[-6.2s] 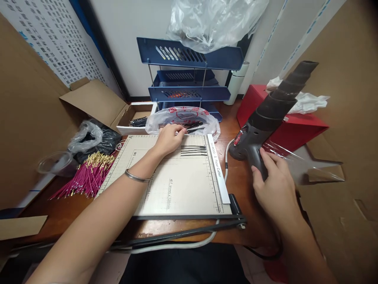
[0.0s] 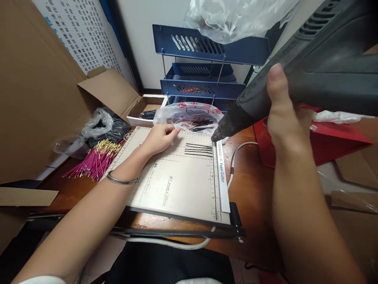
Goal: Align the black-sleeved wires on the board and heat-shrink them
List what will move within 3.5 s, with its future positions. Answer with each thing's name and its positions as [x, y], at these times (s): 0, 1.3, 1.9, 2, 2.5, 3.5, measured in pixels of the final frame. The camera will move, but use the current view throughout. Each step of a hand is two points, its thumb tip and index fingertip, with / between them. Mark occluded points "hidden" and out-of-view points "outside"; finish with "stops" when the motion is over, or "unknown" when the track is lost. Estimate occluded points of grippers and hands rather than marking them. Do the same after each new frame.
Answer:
dark gray heat gun: [301, 59] [312, 55] [309, 58] [309, 59] [291, 60] [308, 62]
left hand: [180, 129]/[169, 140] [209, 173]/[209, 143] [203, 162]/[202, 141] [197, 148]/[197, 131] [198, 151]/[196, 128] [195, 140]/[194, 129]
right hand: [270, 71]/[284, 62] [287, 65]/[296, 55] [284, 68]/[293, 59] [283, 67]/[289, 62] [265, 72]/[280, 54] [284, 68]/[296, 58]

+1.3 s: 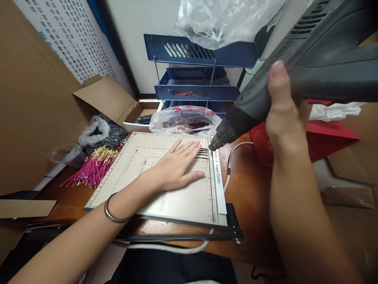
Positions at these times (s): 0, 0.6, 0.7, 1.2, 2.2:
dark gray heat gun: [294, 59] [291, 61] [292, 63] [275, 65] [291, 65]
left hand: [205, 175]/[204, 145] [199, 165]/[198, 144] [193, 151]/[193, 134] [194, 154]/[192, 131] [191, 143]/[190, 132]
right hand: [271, 69]/[281, 59] [268, 72]/[278, 62] [267, 72]/[275, 65] [251, 77]/[264, 58] [269, 71]/[281, 61]

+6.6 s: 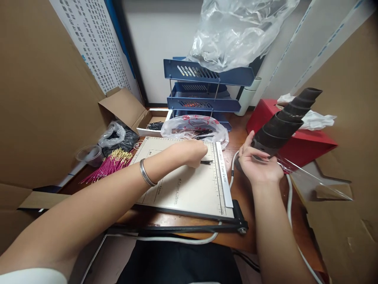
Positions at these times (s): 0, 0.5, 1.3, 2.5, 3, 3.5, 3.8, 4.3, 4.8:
bunch of black-sleeved wires: [201, 162] [156, 132] hidden hidden hidden hidden hidden hidden hidden
bunch of black-sleeved wires: hidden hidden hidden hidden hidden [202, 133] [204, 153] [204, 158] [206, 161]
left hand: [192, 161]/[195, 164] [148, 141]/[149, 141] [180, 125]/[179, 126] [202, 134]/[198, 137] [201, 132]/[199, 135] [199, 133]/[197, 137] [200, 153]/[197, 154] [204, 161]/[205, 157] [206, 155]/[206, 158]
right hand: [270, 148]/[262, 136] [249, 143]/[235, 156] [208, 170]/[212, 173] [212, 166]/[215, 176] [213, 166]/[216, 175] [217, 162]/[219, 170] [222, 148]/[223, 148] [215, 156]/[216, 145] [214, 158]/[215, 145]

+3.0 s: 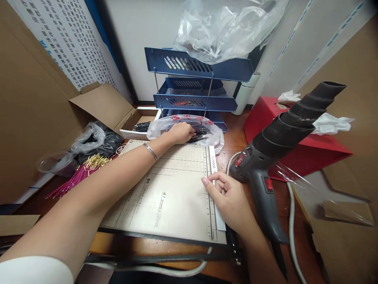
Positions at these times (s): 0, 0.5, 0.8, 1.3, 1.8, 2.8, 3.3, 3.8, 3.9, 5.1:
bunch of black-sleeved wires: hidden [194, 136] [196, 160] [194, 167] [198, 169] [200, 171] stops
left hand: [194, 134]/[192, 138] [190, 136]/[189, 140] [190, 160]/[188, 161] [194, 170]/[197, 164] [197, 163]/[197, 165] [200, 167]/[196, 167] stops
right hand: [203, 179]/[207, 189] [208, 174]/[211, 182] [215, 156]/[216, 155] [207, 164]/[210, 150] [206, 166]/[208, 150] [206, 168]/[209, 149] [205, 167]/[209, 149] [203, 172]/[209, 149] [204, 173]/[209, 149] [201, 166]/[209, 148]

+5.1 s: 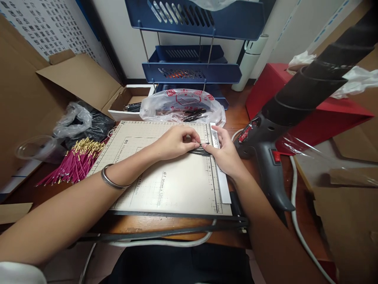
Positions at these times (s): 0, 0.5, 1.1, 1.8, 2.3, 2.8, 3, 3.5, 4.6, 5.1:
right hand: [202, 143]/[209, 125] [202, 141]/[210, 126] [202, 150]/[209, 124] [205, 149]/[210, 123] [210, 151]/[211, 126] [209, 142]/[214, 127] [209, 143]/[214, 126] [207, 141]/[216, 126] [212, 139]/[213, 125] [210, 130]/[210, 118]

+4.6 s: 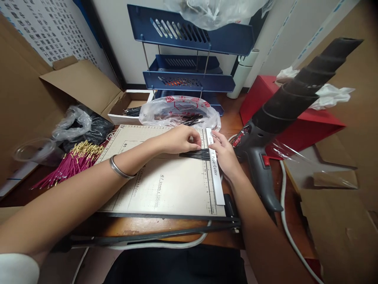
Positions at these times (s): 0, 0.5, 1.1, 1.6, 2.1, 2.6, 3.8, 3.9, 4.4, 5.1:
left hand: [199, 148]/[199, 150] [201, 146]/[201, 149] [197, 139]/[196, 140] [199, 139]/[198, 140] [194, 139]/[194, 140] [195, 136]/[195, 138] [200, 141]/[197, 148] [199, 131]/[196, 143] [195, 139]/[191, 146] [197, 140]/[198, 143]
right hand: [207, 144]/[209, 130] [206, 136]/[206, 123] [204, 139]/[210, 122] [202, 139]/[208, 122] [200, 140]/[207, 123] [200, 139]/[199, 140] [200, 141]/[200, 143] [200, 140]/[201, 142] [200, 142]/[202, 142] [197, 140]/[199, 141]

